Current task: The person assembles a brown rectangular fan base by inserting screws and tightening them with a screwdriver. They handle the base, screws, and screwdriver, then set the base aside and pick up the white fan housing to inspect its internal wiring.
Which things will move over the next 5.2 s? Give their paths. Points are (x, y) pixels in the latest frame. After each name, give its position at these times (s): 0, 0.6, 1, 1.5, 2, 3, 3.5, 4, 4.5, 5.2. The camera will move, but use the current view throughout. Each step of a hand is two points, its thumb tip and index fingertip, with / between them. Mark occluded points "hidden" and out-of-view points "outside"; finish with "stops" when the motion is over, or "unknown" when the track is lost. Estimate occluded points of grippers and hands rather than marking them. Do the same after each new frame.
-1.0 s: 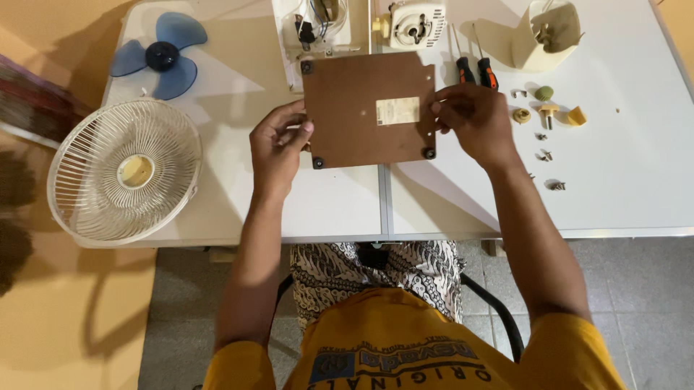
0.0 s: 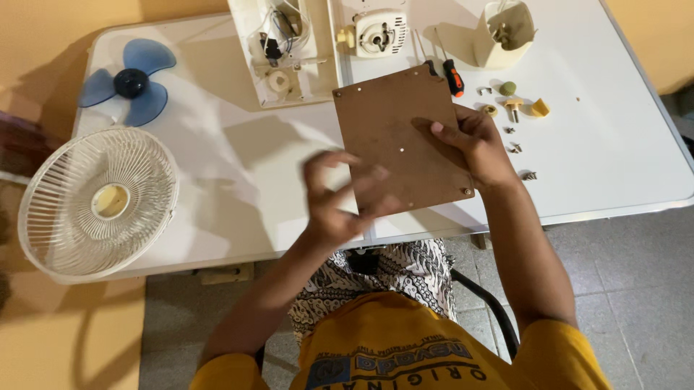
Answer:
brown rectangular base plate: (401, 141) (448, 143) (588, 141) (669, 165) (638, 156) (597, 143) stops
white fan base housing: (284, 46) (284, 46) (284, 46) (284, 46) (284, 46) (284, 46) (284, 46) (281, 40) (293, 102) (265, 127)
white fan motor: (378, 34) (378, 34) (378, 34) (378, 34) (378, 34) (378, 34) (378, 34) (366, 33) (376, 70) (375, 79)
left hand: (389, 195)/(376, 172) (403, 148)/(402, 136) (568, 133)/(561, 122) (636, 210)/(670, 188) (615, 212)/(638, 194) (437, 96)/(437, 94) (251, 73)/(212, 38) (256, 85)/(247, 61) (287, 160)/(267, 135) (276, 155)/(229, 130)
right hand: (436, 127)/(424, 114) (510, 136)/(495, 122) (601, 203)/(645, 170) outside (649, 193)/outside (477, 76)/(476, 75) (371, 39)/(366, 1) (359, 54)/(344, 10) (372, 94)/(353, 52) (388, 69)/(364, 44)

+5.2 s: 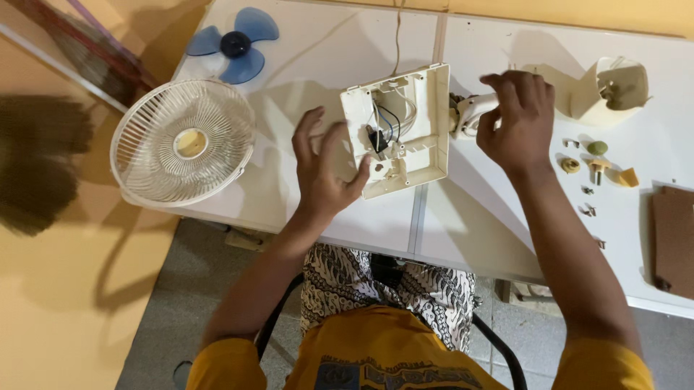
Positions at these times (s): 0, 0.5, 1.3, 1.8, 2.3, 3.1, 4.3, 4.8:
white fan base housing: (397, 130) (397, 130) (397, 130) (397, 130) (397, 130) (375, 139) (368, 133) (384, 137)
black switch with wires: (377, 140) (377, 140) (373, 151) (368, 163) (361, 157) (320, 148) (331, 147) (316, 155)
left hand: (371, 157)/(341, 123) (371, 149)/(363, 119) (375, 153)/(366, 141) (362, 163)/(362, 149) (351, 146)/(355, 143) (306, 135)/(317, 123) (343, 140)/(337, 123) (344, 146)/(346, 143)
right hand: (496, 110)/(483, 81) (401, 147)/(392, 133) (409, 119)/(409, 107) (406, 112)/(410, 100) (420, 121)/(413, 114) (448, 138)/(454, 98) (379, 197)/(407, 153) (415, 189)/(429, 162)

